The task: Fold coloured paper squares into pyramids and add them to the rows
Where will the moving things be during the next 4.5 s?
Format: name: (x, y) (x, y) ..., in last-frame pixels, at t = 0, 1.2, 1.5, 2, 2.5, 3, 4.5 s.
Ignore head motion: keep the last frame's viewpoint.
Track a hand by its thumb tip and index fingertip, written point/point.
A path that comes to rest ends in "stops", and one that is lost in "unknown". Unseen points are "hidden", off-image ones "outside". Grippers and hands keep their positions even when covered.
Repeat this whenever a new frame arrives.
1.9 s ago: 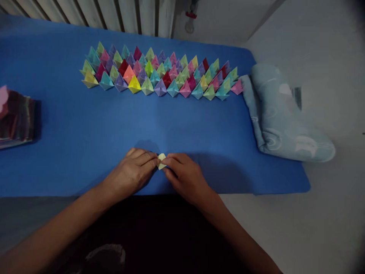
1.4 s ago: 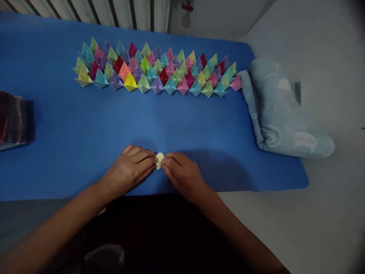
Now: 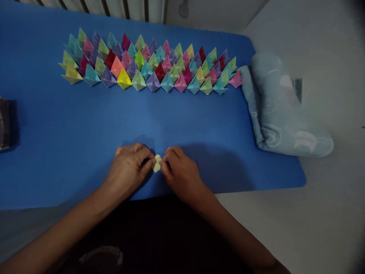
left hand: (154, 156)/(152, 161) (153, 160)/(140, 157) (152, 159)/(141, 157) (153, 159)/(156, 160) (159, 162)/(153, 153) (160, 164)/(157, 160) (155, 162)/(155, 160)
right hand: (163, 159)/(162, 161) (160, 158)/(165, 162) (167, 160)/(169, 163) (174, 155)/(177, 159) (163, 164)/(164, 159) (161, 167)/(169, 174) (165, 162)/(162, 162)

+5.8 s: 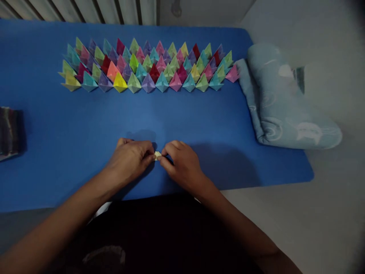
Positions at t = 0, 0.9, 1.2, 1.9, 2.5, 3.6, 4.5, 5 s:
pale yellow origami paper: (157, 155) (155, 156) (155, 156) (156, 156) (155, 155) (155, 156) (153, 157) (147, 94)
left hand: (153, 154)/(151, 157) (147, 163)/(151, 158) (147, 167)/(153, 159) (149, 168)/(155, 159) (145, 168)/(157, 160) (144, 169)/(152, 160) (138, 165)/(151, 156) (146, 85)/(145, 94)
right hand: (160, 154)/(162, 158) (159, 154)/(163, 157) (159, 154)/(163, 157) (166, 157)/(165, 157) (161, 154)/(165, 154) (163, 155)/(166, 153) (162, 157)/(159, 159) (148, 93)/(154, 93)

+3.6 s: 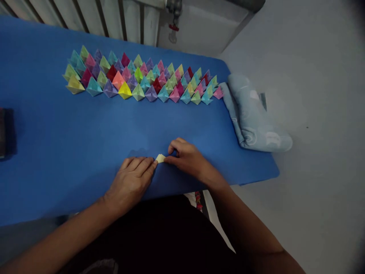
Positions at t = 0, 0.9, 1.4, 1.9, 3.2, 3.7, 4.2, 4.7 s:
pale yellow origami paper: (160, 158) (160, 159) (157, 102) (155, 105) (153, 104) (156, 110) stops
left hand: (151, 171)/(158, 162) (147, 166)/(159, 158) (158, 95)/(153, 102) (154, 101)/(152, 106) (151, 99)/(151, 99) (156, 108)/(155, 111) (155, 107)/(155, 107) (151, 100)/(150, 106)
right hand: (167, 158)/(171, 155) (166, 159)/(165, 161) (157, 102)/(162, 103) (155, 109)/(157, 108) (159, 108)/(156, 107) (159, 108)/(157, 112) (161, 109)/(159, 112) (163, 110)/(161, 112)

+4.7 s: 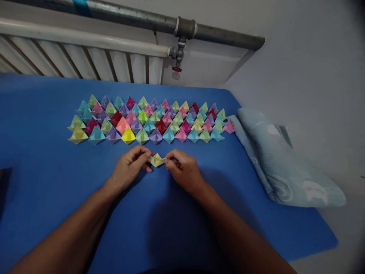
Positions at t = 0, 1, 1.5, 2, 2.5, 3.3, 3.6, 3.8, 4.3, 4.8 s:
pale yellow origami paper: (157, 160) (153, 158) (156, 165) (159, 168) (159, 169) (159, 164) (153, 157) (155, 156) (159, 163) (160, 168)
left hand: (153, 152)/(152, 156) (153, 155)/(155, 151) (158, 159)/(160, 161) (162, 162)/(160, 164) (159, 162)/(159, 165) (160, 160)/(157, 160) (156, 155)/(153, 151) (157, 155)/(153, 151) (155, 154)/(156, 151) (161, 164)/(161, 162)
right hand: (167, 159)/(166, 163) (161, 166)/(162, 171) (161, 163)/(158, 162) (164, 163)/(160, 166) (164, 163)/(159, 166) (164, 159)/(162, 159) (159, 164)/(160, 158) (155, 164)/(159, 155) (166, 163)/(163, 160) (165, 165)/(161, 157)

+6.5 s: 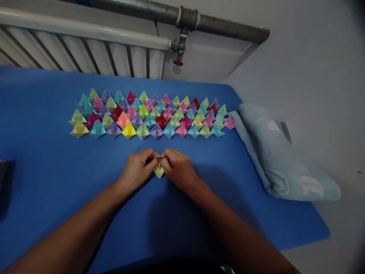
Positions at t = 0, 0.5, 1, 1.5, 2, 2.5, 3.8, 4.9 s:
pale yellow origami paper: (160, 167) (160, 166) (160, 166) (160, 164) (159, 163) (159, 165) (158, 175) (151, 181)
left hand: (159, 157)/(160, 160) (159, 156)/(157, 161) (158, 157)/(155, 163) (156, 157)/(156, 158) (157, 160)/(155, 161) (155, 156)/(153, 156) (145, 161)/(143, 157) (123, 193)/(128, 183)
right hand: (165, 157)/(163, 163) (164, 156)/(163, 161) (163, 156)/(164, 161) (171, 158)/(169, 160) (168, 161)/(169, 166) (166, 164)/(158, 165) (170, 164)/(162, 158) (152, 179)/(154, 182)

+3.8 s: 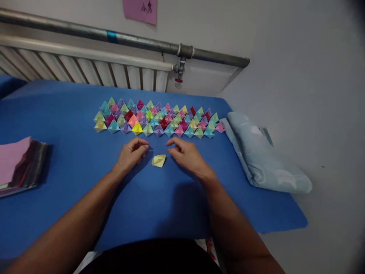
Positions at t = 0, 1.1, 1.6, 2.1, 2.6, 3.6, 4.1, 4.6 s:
pale yellow origami paper: (159, 161) (153, 167) (154, 164) (155, 166) (154, 168) (156, 167) (172, 158) (221, 133)
left hand: (150, 147)/(148, 146) (131, 171)/(135, 165) (133, 171)/(138, 165) (146, 172)/(146, 174) (144, 171)/(149, 169) (146, 169)/(149, 166) (159, 161)/(156, 156) (179, 162)/(180, 159)
right hand: (169, 152)/(162, 148) (154, 164)/(155, 168) (154, 163)/(156, 166) (170, 168)/(161, 159) (169, 173)/(158, 167) (164, 173)/(159, 169) (177, 166)/(174, 165) (226, 137)/(222, 135)

